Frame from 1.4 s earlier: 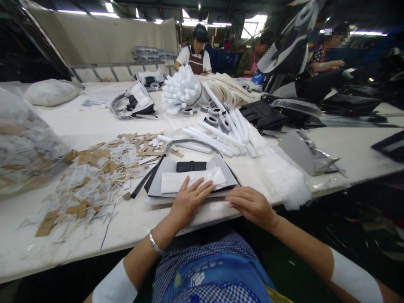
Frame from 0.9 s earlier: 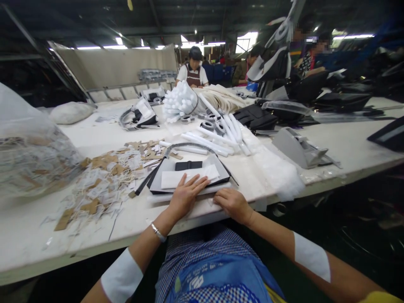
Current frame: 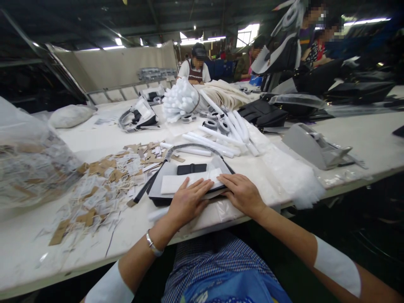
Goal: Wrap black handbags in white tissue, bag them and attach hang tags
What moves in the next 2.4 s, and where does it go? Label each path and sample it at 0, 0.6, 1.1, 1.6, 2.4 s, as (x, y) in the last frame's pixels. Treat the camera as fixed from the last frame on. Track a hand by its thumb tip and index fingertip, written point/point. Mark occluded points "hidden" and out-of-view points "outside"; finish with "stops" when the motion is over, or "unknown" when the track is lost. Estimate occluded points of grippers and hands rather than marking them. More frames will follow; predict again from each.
right hand: (224, 191)/(217, 178) (229, 190)/(223, 177) (225, 193)/(217, 181) (234, 225)/(223, 209) (231, 210)/(222, 210)

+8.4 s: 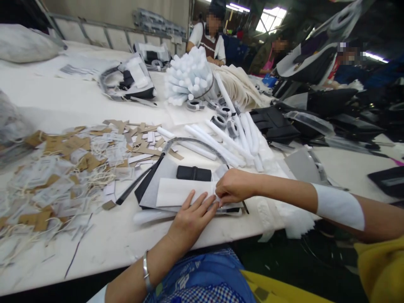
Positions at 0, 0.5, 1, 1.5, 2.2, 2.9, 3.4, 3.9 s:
black handbag wrapped in white tissue: (188, 186) (189, 187) (188, 186) (189, 187) (190, 187) (191, 190) (194, 189) (198, 188)
left hand: (210, 214)/(219, 204) (210, 215)/(222, 204) (209, 214)/(220, 205) (212, 215)/(221, 206) (211, 214)/(222, 205) (206, 215)/(222, 211) (205, 216)/(220, 207) (170, 210)/(188, 200)
right hand: (221, 204)/(224, 199) (214, 200)/(218, 196) (216, 192)/(221, 178) (216, 183)/(209, 163) (213, 189)/(209, 170) (220, 205)/(215, 184) (220, 214)/(218, 196) (225, 215)/(226, 195)

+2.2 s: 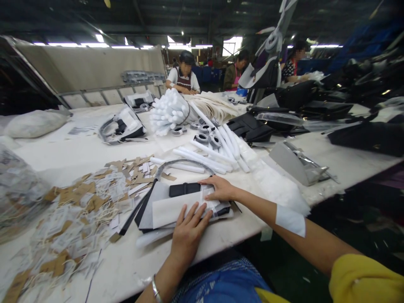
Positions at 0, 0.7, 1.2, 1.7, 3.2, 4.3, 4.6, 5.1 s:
black handbag wrapped in white tissue: (183, 203) (183, 205) (184, 203) (187, 201) (183, 209) (186, 202) (188, 202) (192, 201)
left hand: (205, 222)/(212, 212) (201, 225)/(213, 217) (199, 226)/(210, 214) (167, 228)/(180, 214) (176, 231)/(183, 213) (173, 228)/(184, 217) (171, 236)/(183, 220) (173, 230)/(184, 216)
right hand: (205, 200)/(198, 184) (211, 213)/(204, 195) (213, 221)/(206, 204) (217, 221)/(212, 201) (200, 233)/(202, 218) (192, 217)/(192, 216) (193, 218)/(193, 217) (197, 231)/(193, 228)

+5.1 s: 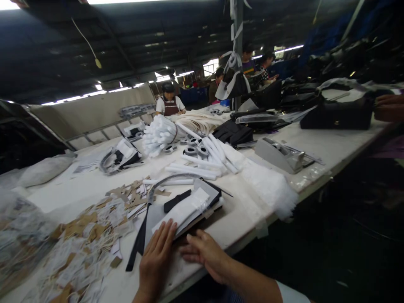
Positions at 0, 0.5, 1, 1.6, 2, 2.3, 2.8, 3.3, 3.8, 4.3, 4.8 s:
black handbag wrapped in white tissue: (182, 210) (182, 209) (180, 210) (173, 212) (171, 212) (171, 209) (170, 207) (173, 220) (176, 231) (178, 230) (185, 224)
translucent white wrapping strip: hidden hidden (244, 181) (230, 267) (216, 264) (190, 263) (191, 253) (169, 270) (168, 199) (168, 201) (165, 204)
left hand: (167, 242)/(174, 226) (169, 241)/(175, 225) (168, 241)/(174, 225) (167, 240)/(165, 225) (165, 240)/(163, 225) (162, 240)/(159, 225) (161, 239)/(155, 225) (169, 249)/(175, 233) (182, 256)/(188, 238) (185, 253)/(191, 235) (196, 249)/(199, 231)
right hand: (185, 237)/(185, 237) (251, 181)/(244, 175) (238, 181)/(234, 181) (224, 254)/(216, 253) (214, 248)/(214, 220) (188, 253)/(176, 239) (181, 239)/(176, 230) (180, 257)/(179, 264) (169, 203)/(174, 199) (164, 199)/(168, 197) (156, 199)/(158, 201)

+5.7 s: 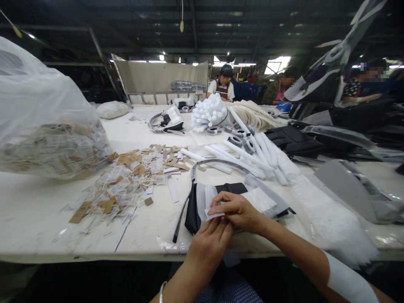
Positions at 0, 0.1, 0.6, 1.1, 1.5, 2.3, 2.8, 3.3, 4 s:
translucent white wrapping strip: (211, 202) (212, 202) (205, 171) (203, 164) (217, 208) (224, 220) (223, 226) (223, 227) (219, 199)
left hand: (229, 232)/(233, 220) (228, 232)/(234, 221) (227, 231)/(234, 220) (226, 231)/(234, 220) (229, 232)/(235, 220) (219, 237)/(225, 228) (217, 236)/(223, 223) (215, 234)/(219, 223) (214, 233)/(221, 221)
right hand: (219, 211)/(208, 214) (220, 214)/(210, 215) (201, 156)/(199, 157) (196, 138)/(196, 142) (225, 216)/(215, 217) (241, 245)/(229, 239) (242, 263)/(228, 253) (223, 230)/(220, 217) (217, 189)/(217, 189)

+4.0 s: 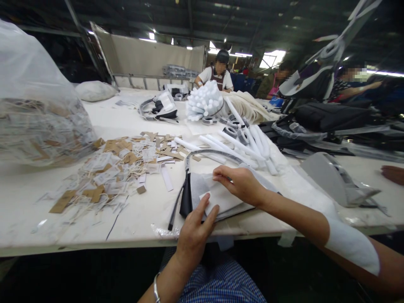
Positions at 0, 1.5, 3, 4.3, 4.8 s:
black handbag wrapped in white tissue: (222, 194) (226, 193) (220, 196) (233, 193) (228, 191)
translucent white wrapping strip: (216, 187) (215, 202) (204, 183) (233, 240) (223, 238)
right hand: (214, 177)/(214, 177) (227, 210)/(217, 210) (196, 175)/(200, 180) (230, 232)/(223, 214) (247, 242)/(231, 236)

